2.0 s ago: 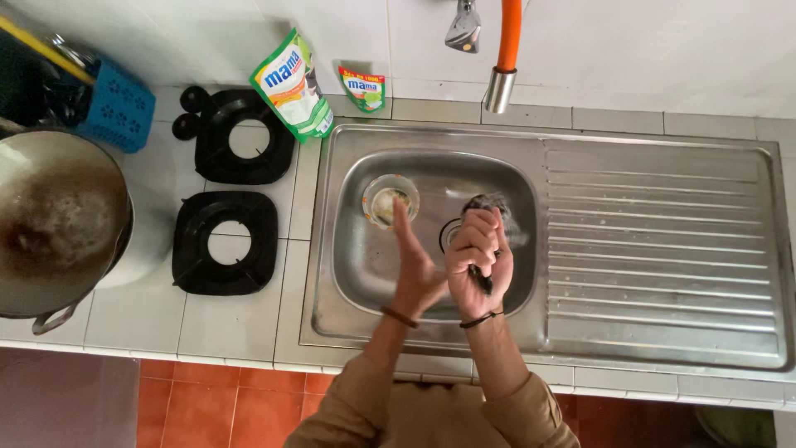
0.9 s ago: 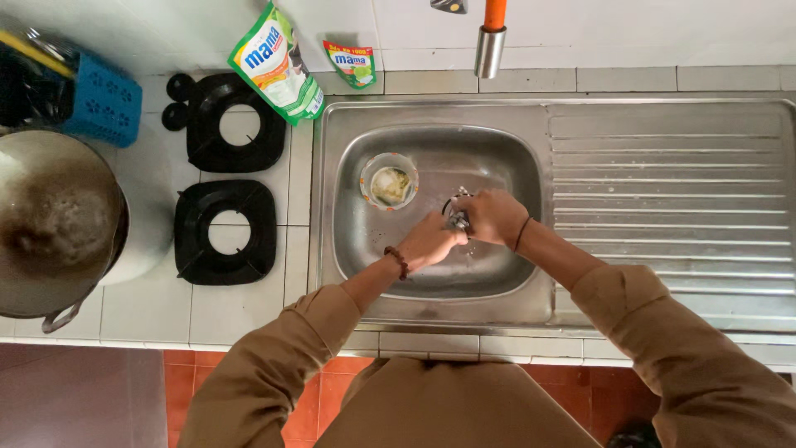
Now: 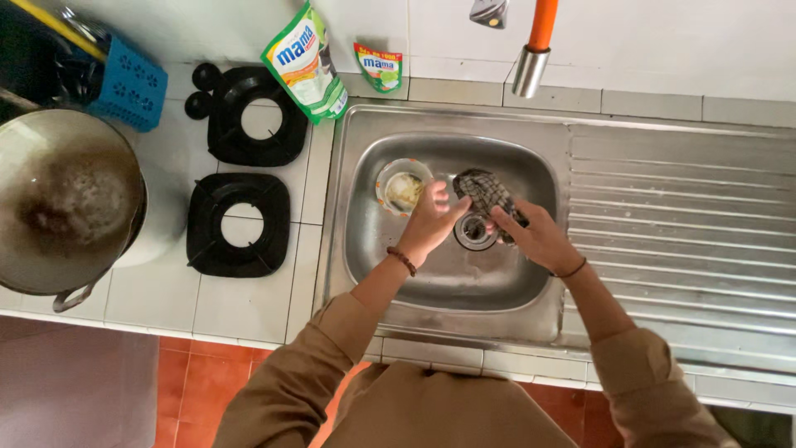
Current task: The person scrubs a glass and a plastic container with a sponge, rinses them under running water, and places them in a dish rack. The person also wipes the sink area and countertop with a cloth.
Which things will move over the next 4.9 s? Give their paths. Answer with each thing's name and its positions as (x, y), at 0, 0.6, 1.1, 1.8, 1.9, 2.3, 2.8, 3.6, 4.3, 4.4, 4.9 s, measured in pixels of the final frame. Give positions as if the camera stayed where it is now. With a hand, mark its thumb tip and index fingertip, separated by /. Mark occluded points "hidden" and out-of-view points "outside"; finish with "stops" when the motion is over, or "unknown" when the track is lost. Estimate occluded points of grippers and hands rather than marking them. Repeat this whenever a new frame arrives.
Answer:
dark checkered cloth: (486, 197) (507, 215) (442, 111) (533, 165) (542, 176) (611, 193) (770, 231) outside (749, 269) (733, 251) (578, 222)
left hand: (467, 198)/(445, 184) (507, 202)/(490, 194) (439, 289)/(442, 291) (503, 345)/(504, 344) (516, 356)/(517, 354) (556, 377)/(554, 376) (574, 403)/(571, 400) (570, 359)/(565, 361) (472, 366)/(477, 371) (468, 363)/(473, 367) (454, 358)/(463, 354)
right hand: (498, 211)/(491, 216) (518, 200)/(528, 173) (422, 141)/(421, 105) (520, 193)/(513, 164) (530, 201)/(523, 172) (593, 217)/(593, 186) (719, 235)/(757, 214) outside (752, 269)/(794, 241) (734, 243)/(768, 219) (573, 218)/(590, 189)

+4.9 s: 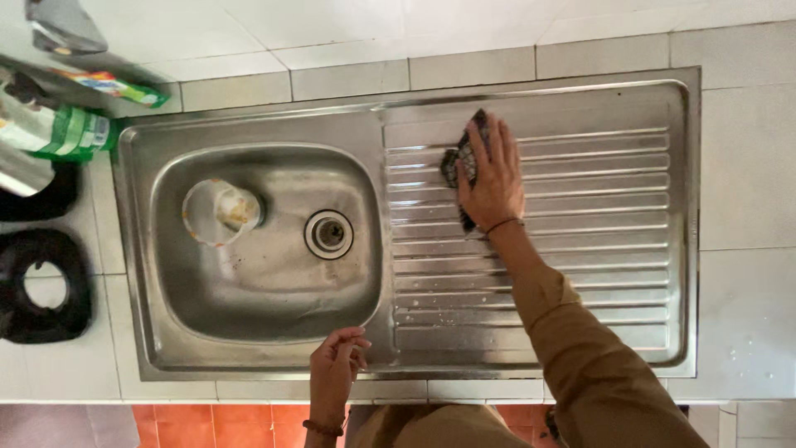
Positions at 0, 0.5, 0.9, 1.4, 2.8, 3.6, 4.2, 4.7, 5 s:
dark checkered cloth: (466, 165) (377, 196) (656, 107) (445, 101) (344, 254) (594, 288) (438, 260) (607, 282) (385, 301)
left hand: (350, 340)/(362, 333) (306, 338)/(314, 322) (314, 338)/(286, 322) (331, 311)/(302, 292) (298, 310)/(276, 298) (302, 309)/(286, 297) (359, 316)/(338, 280) (351, 306)/(329, 276) (345, 303)/(318, 274)
right hand: (462, 162)/(473, 122) (390, 183)/(398, 155) (640, 80)/(665, 55) (387, 106)/(391, 66) (342, 246)/(350, 232) (607, 275)/(641, 247) (424, 271)/(421, 241) (597, 267)/(621, 243) (387, 317)/(381, 295)

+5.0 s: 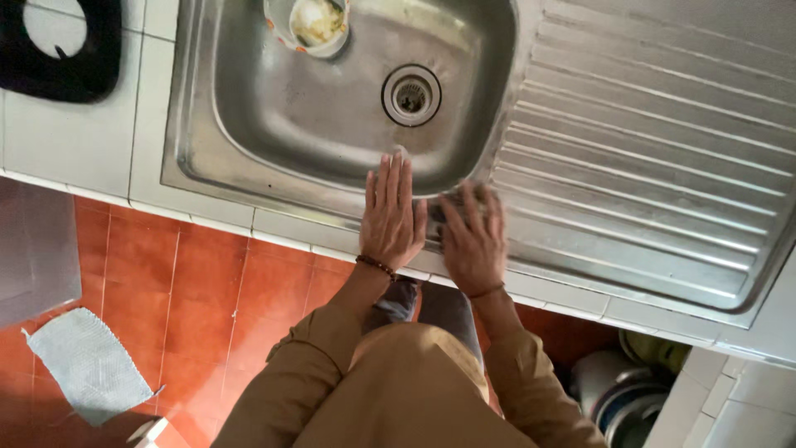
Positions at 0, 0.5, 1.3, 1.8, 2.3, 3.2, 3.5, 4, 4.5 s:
dark checkered cloth: (454, 214) (704, 172) outside outside outside (308, 184) (410, 197) (537, 242) (745, 330)
left hand: (422, 201)/(404, 161) (440, 213)/(415, 172) (452, 226)/(421, 187) (453, 221)/(419, 182) (458, 214)/(428, 165) (467, 290)/(476, 260) (466, 325)/(475, 302) (370, 322)/(374, 304) (405, 324)/(411, 305)
right hand: (451, 231)/(451, 207) (734, 147)/(744, 149) outside outside outside (315, 208)/(291, 187) (401, 224)/(379, 203) (509, 261)/(503, 237) (744, 319)/(748, 316)

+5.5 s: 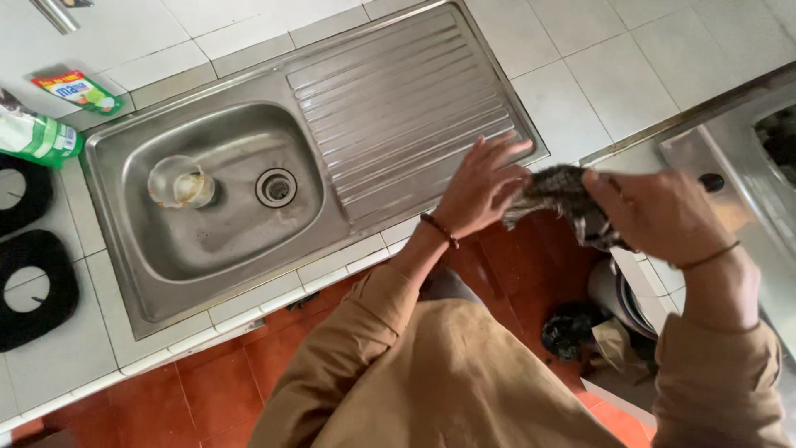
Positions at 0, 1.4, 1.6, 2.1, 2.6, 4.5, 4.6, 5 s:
dark checkered cloth: (566, 199) (537, 75) (531, 73) (487, 33) (383, 56) hidden outside outside
left hand: (532, 192)/(534, 165) (501, 74)/(505, 38) (539, 86)/(537, 57) (487, 43)/(472, 20) (378, 55)/(349, 41) unknown
right hand: (593, 181)/(593, 186) (587, 55)/(581, 48) (552, 75)/(555, 53) (492, 39)/(502, 13) (391, 56)/(382, 32) unknown

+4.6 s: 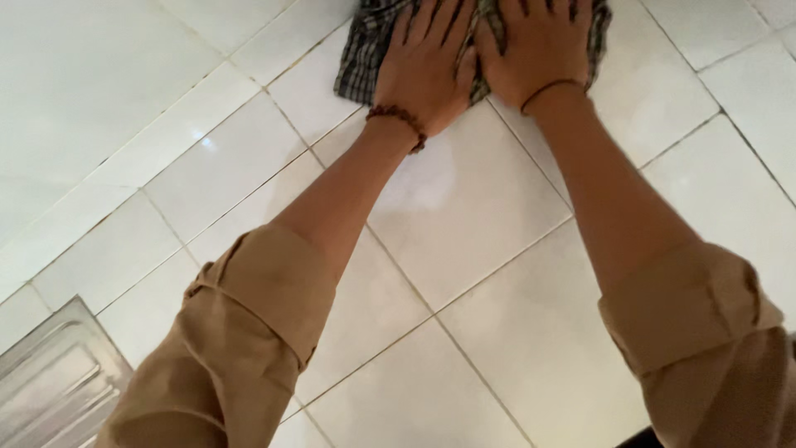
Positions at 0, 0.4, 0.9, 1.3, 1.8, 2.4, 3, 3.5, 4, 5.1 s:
dark checkered cloth: (473, 37) (417, 113) (302, 241) (292, 374) (399, 326) (557, 101) (677, 221) (578, 299) (468, 377) outside
left hand: (472, 48)/outside (408, 149)/(405, 94) (294, 288)/(283, 239) (287, 416)/(282, 367) (391, 357)/(397, 308) (566, 131)/(575, 81) (670, 255)/(701, 208) (566, 351)/(598, 302) (460, 439)/(488, 398) outside

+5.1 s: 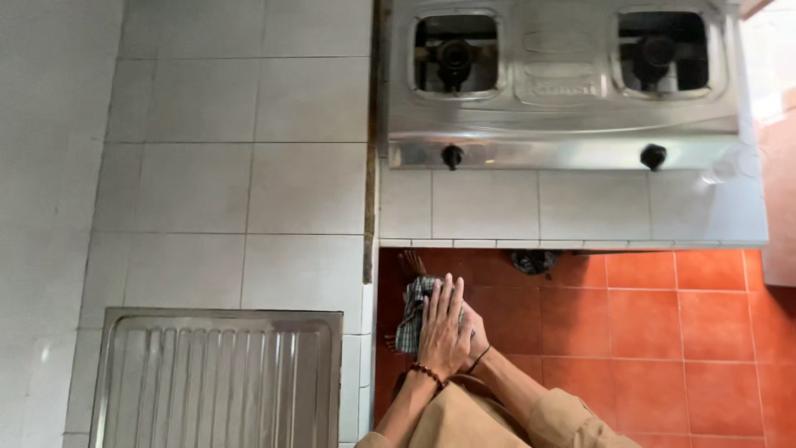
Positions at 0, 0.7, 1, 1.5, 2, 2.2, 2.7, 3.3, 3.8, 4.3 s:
dark checkered cloth: (417, 317) (507, 233) (556, 208) (636, 213) (639, 210) (639, 210) (639, 210) (639, 210) hidden hidden
clear drinking glass: hidden (744, 133) (744, 133) (744, 133) (723, 144) (713, 149) (725, 147) (726, 113) (451, 437) outside
clear drinking glass: (730, 167) (730, 167) (730, 167) (730, 167) (734, 174) (732, 175) (748, 171) (731, 164) (468, 307) outside
left hand: (466, 313)/(457, 280) (535, 258)/(525, 229) (569, 224)/(570, 194) (641, 187)/(653, 173) (687, 162)/(742, 140) (686, 166)/(718, 151) (703, 156)/(735, 139) (714, 146)/(720, 78) (481, 409)/(419, 432) outside
right hand: (457, 301)/(437, 289) (536, 238)/(513, 228) (559, 216)/(550, 209) (688, 212)/(686, 213) (688, 189)/(753, 177) (691, 182)/(742, 172) (709, 173)/(747, 167) (691, 188)/(735, 149) (472, 328)/(440, 285) outside

